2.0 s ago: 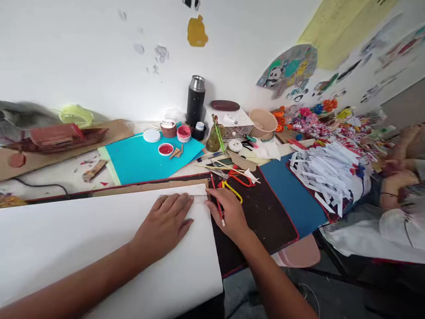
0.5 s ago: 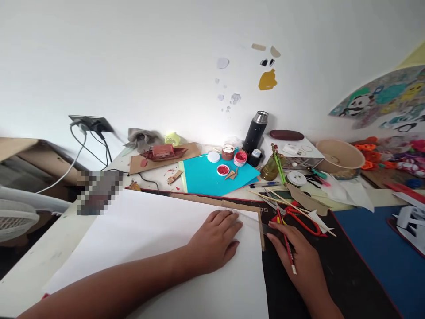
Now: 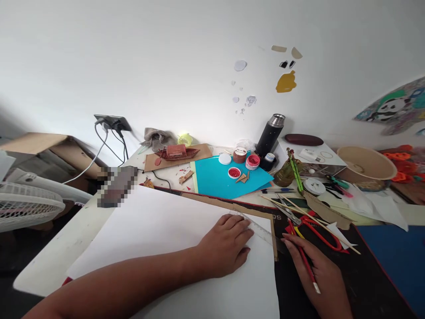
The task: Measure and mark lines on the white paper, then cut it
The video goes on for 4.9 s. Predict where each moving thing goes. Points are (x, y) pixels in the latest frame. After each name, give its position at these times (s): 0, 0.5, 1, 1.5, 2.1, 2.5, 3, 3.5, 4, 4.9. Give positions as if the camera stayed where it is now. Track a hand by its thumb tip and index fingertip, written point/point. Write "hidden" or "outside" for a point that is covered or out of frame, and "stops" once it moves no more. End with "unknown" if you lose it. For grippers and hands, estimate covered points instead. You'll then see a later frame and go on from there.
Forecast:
large white paper sheet: (176, 261) (176, 261) (176, 261) (176, 261) (176, 261) (176, 261) (176, 261) (188, 258) (188, 251) (186, 251)
clear plastic ruler: (263, 233) (260, 230) (265, 236) (262, 232) (270, 241) (277, 238) (236, 182) (253, 211) (243, 195) (271, 202)
red pencil: (303, 255) (302, 255) (304, 257) (304, 259) (308, 263) (325, 269) (316, 265) (309, 261) (296, 244) (316, 253)
left hand: (250, 251)/(253, 234) (250, 251)/(254, 234) (247, 250)/(254, 235) (246, 245)/(254, 235) (254, 238)/(264, 228) (250, 228)/(256, 225) (248, 197)/(243, 193) (270, 221)/(261, 219) (256, 201)/(249, 203) (247, 226)/(251, 221)
right hand: (289, 245)/(282, 237) (287, 246)/(282, 236) (287, 243)/(281, 236) (289, 242)/(280, 237) (291, 245)/(284, 239) (301, 242)/(293, 241) (297, 242)/(288, 238) (291, 246)/(284, 238) (280, 236)/(275, 228) (296, 232)/(291, 230)

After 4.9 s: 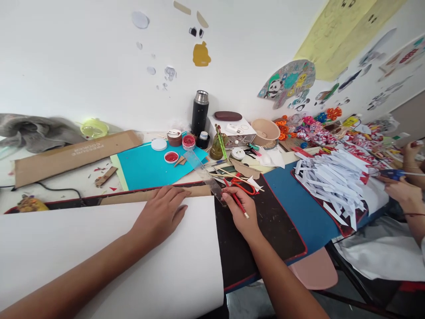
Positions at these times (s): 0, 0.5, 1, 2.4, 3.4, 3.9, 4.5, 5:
large white paper sheet: (113, 261) (110, 259) (113, 256) (102, 265) (102, 265) (87, 275) (141, 272) (164, 266)
clear plastic ruler: (205, 175) (202, 186) (208, 200) (201, 197) (199, 190) (196, 198) (239, 179) (201, 199)
red pencil: (238, 202) (239, 205) (238, 206) (230, 202) (230, 201) (225, 212) (269, 206) (232, 217)
left hand: (185, 204)/(190, 198) (176, 194)/(180, 193) (183, 210)/(195, 207) (193, 220)/(197, 207) (160, 214)/(167, 191) (120, 203)/(119, 203) (157, 192)/(149, 199) (187, 195)/(183, 189)
right hand: (224, 193)/(222, 192) (226, 197)/(222, 197) (230, 201)/(224, 203) (223, 198)/(216, 195) (220, 198)/(216, 194) (215, 207)/(210, 206) (253, 200)/(251, 196) (220, 214)/(217, 211)

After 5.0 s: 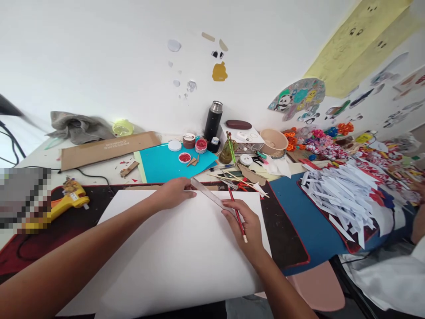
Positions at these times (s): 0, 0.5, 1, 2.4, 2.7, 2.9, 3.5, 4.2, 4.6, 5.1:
large white paper sheet: (176, 248) (176, 244) (198, 239) (193, 235) (189, 233) (192, 231) (193, 230) (197, 225) stops
clear plastic ruler: (211, 196) (209, 193) (224, 188) (165, 202) (163, 200) (163, 199) (162, 195) stops
red pencil: (238, 214) (233, 212) (246, 206) (192, 208) (192, 206) (192, 205) (187, 196) stops
left hand: (197, 192)/(193, 187) (144, 216)/(151, 199) (173, 243)/(180, 222) (155, 227)/(163, 207) (155, 225)/(161, 201) (155, 224)/(159, 202) (157, 226)/(157, 197) stops
right hand: (227, 211)/(224, 208) (222, 209)/(219, 205) (235, 202)/(234, 199) (183, 208)/(178, 203) (186, 203)/(178, 201) (186, 202)/(178, 200) (181, 193)/(174, 192) stops

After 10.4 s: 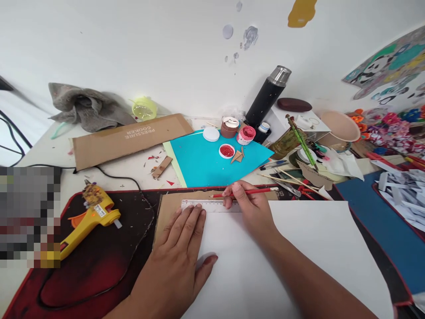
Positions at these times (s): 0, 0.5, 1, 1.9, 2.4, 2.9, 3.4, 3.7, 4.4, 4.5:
red pencil: (246, 192) (241, 194) (239, 195) (238, 195) (238, 195) (238, 195) stops
right hand: (232, 181)/(225, 197) (224, 185)/(221, 202) stops

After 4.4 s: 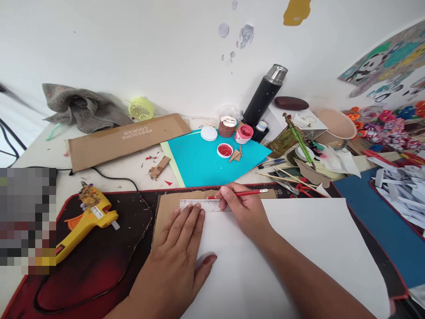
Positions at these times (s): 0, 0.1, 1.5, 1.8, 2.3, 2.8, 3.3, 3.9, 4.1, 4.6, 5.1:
clear plastic ruler: (211, 205) (211, 205) (211, 205) (212, 205) (213, 206) (214, 206) (214, 206) (214, 207) (213, 207) (215, 213) (218, 217)
red pencil: (238, 194) (239, 193) (238, 195) (239, 193) (242, 194) (249, 193) (250, 190) (253, 190) (253, 191) (254, 192) (257, 191)
left hand: (213, 253)/(207, 211) (214, 252)/(206, 213) (214, 253)/(206, 213) (215, 253)/(205, 213) (214, 252)/(205, 214) (214, 252)/(207, 213) (213, 252)/(207, 213) (212, 251)/(208, 215) (213, 251)/(207, 216) (210, 251)/(210, 219) (209, 251)/(210, 222)
right hand: (221, 184)/(222, 204) (222, 184)/(222, 203) (223, 186)/(222, 205) (224, 184)/(223, 205) (226, 184)/(221, 200) (234, 180)/(226, 196) (237, 178)/(228, 194) (240, 177)/(230, 193) (240, 178)/(230, 193) (238, 181)/(229, 196) (243, 177)/(233, 193)

